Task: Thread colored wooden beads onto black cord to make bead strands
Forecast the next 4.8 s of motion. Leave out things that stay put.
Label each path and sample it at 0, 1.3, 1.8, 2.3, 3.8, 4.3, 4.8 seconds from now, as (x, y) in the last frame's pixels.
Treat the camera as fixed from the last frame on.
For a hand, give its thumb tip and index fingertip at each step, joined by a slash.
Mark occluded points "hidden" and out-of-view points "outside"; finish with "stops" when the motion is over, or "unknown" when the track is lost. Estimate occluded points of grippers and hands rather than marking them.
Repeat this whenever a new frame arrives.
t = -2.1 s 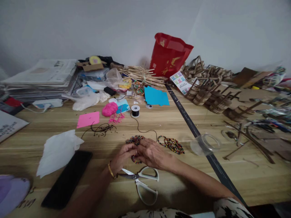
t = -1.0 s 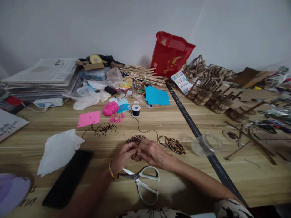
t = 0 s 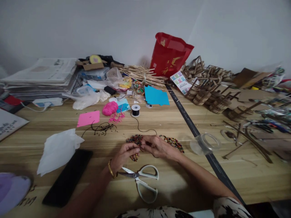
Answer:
white-handled scissors: (141, 179) (155, 178) (155, 148) (153, 144) (151, 150) stops
multicolored wooden bead strand: (135, 156) (132, 149) (132, 149) (133, 148) (137, 152) stops
left hand: (141, 150)/(141, 152) (135, 143)/(136, 143) (135, 143)/(136, 142) (136, 143)/(137, 141) (141, 148)/(142, 147) stops
right hand: (143, 147)/(144, 148) (170, 187)/(158, 180) (155, 156)/(150, 144) (153, 151)/(149, 139) (152, 157)/(147, 145) (152, 158)/(146, 146) (151, 160)/(145, 148)

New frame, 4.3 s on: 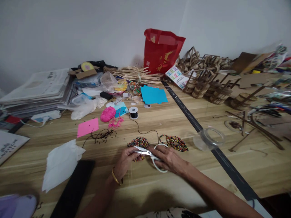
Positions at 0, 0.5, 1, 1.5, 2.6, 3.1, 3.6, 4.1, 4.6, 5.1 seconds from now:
white-handled scissors: (152, 154) (152, 156) (151, 155) (135, 144) (150, 152) (149, 152) (145, 151) (132, 144) (135, 145) (134, 143)
multicolored wooden bead strand: (139, 157) (140, 158) (138, 156) (126, 149) (130, 155) (130, 156) (130, 153) (123, 147) stops
left hand: (141, 153)/(143, 152) (141, 153)/(143, 152) (140, 151)/(142, 150) (127, 143)/(128, 141) (134, 148)/(132, 142) (135, 148)/(133, 143) (131, 145)/(130, 143) (121, 141)/(120, 140) (123, 141)/(122, 139) (123, 142)/(123, 140)
right hand: (154, 162)/(148, 150) (154, 164)/(147, 152) (152, 164)/(145, 152) (137, 147)/(133, 144) (149, 158)/(143, 152) (149, 159)/(143, 154) (143, 157)/(141, 153) (132, 148)/(132, 146) (134, 150)/(133, 146) (134, 148)/(130, 145)

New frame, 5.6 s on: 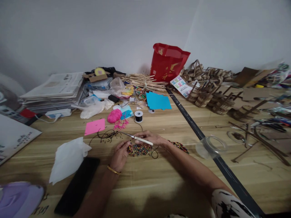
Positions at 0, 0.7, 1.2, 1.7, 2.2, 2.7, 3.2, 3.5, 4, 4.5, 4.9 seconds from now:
white-handled scissors: (138, 139) (152, 155) (152, 170) stops
multicolored wooden bead strand: (130, 149) (130, 148) (142, 153) (150, 161) (150, 157) (150, 159) (173, 148) (179, 149) (180, 148) hidden hidden
black cord: (142, 128) (142, 128) (142, 128) (142, 128) (142, 128) (142, 128) (142, 128) (142, 128) (155, 135) (151, 136) (143, 136)
left hand: (131, 143)/(131, 142) (130, 143)/(129, 142) (142, 151)/(140, 148) (150, 161)/(149, 157) (148, 159)/(146, 154) (149, 161)/(148, 156) (147, 156)/(146, 154) (144, 152)/(143, 151) (137, 145)/(134, 145) (136, 146)/(136, 146) (139, 148)/(141, 143)
right hand: (136, 143)/(133, 141) (155, 160)/(150, 151) (152, 171)/(149, 161) (151, 160)/(147, 155) (155, 159)/(152, 156) (150, 162)/(149, 159) (178, 148)/(177, 149) (185, 149)/(184, 150) (157, 150)/(155, 148) (156, 144)/(155, 145) (147, 147)/(145, 147)

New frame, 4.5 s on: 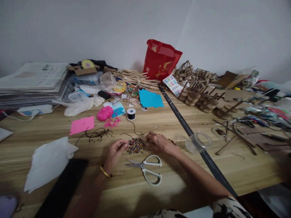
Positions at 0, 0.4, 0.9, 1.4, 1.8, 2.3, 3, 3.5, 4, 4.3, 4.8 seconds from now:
black cord: (145, 134) (137, 134) (142, 140) (142, 130) (141, 128) (143, 129) (147, 124) (151, 130) stops
left hand: (129, 144)/(128, 144) (132, 147)/(134, 141) (127, 145)/(128, 146) (121, 141)/(121, 143) (119, 141)/(120, 143) (125, 145)/(126, 147) (133, 150)/(135, 152) (137, 156)/(140, 154) (83, 181)/(66, 174) (78, 184)/(53, 185) (78, 181)/(55, 183)
right hand: (149, 142)/(148, 142) (140, 145)/(138, 145) (147, 137)/(144, 137) (153, 124)/(152, 125) (156, 121)/(154, 122) (152, 128)/(150, 126) (137, 150)/(135, 149) (148, 153)/(146, 156) (151, 155)/(147, 151) (153, 155)/(149, 150) (153, 154)/(149, 151)

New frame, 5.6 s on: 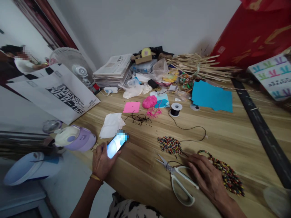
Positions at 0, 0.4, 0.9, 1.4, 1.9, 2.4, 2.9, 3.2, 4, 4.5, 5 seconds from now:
left hand: (119, 150)/(108, 142) (117, 153)/(106, 145) (117, 154)/(107, 145) (118, 155)/(108, 147) (117, 153)/(110, 145) (162, 168)/(155, 176) (181, 158)/(176, 159) (178, 161)/(175, 160) (174, 161)/(171, 162) (168, 153)/(166, 154) (164, 150)/(164, 151)
right hand: (191, 167)/(186, 161) (191, 167)/(187, 161) (191, 166)/(186, 160) (192, 167)/(186, 161) (191, 167)/(186, 160) (191, 166)/(186, 160) (191, 165)/(185, 160) (189, 164)/(184, 159) (188, 163)/(183, 161) (188, 161)/(184, 161) (187, 160)/(183, 159)

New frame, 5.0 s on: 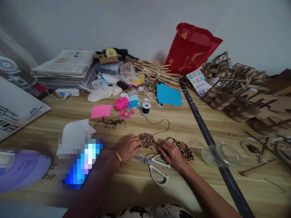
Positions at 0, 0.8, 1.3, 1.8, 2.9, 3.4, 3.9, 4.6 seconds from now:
right hand: (160, 149)/(157, 150) (153, 152)/(154, 152) (153, 149)/(152, 150) (154, 150)/(153, 151) stops

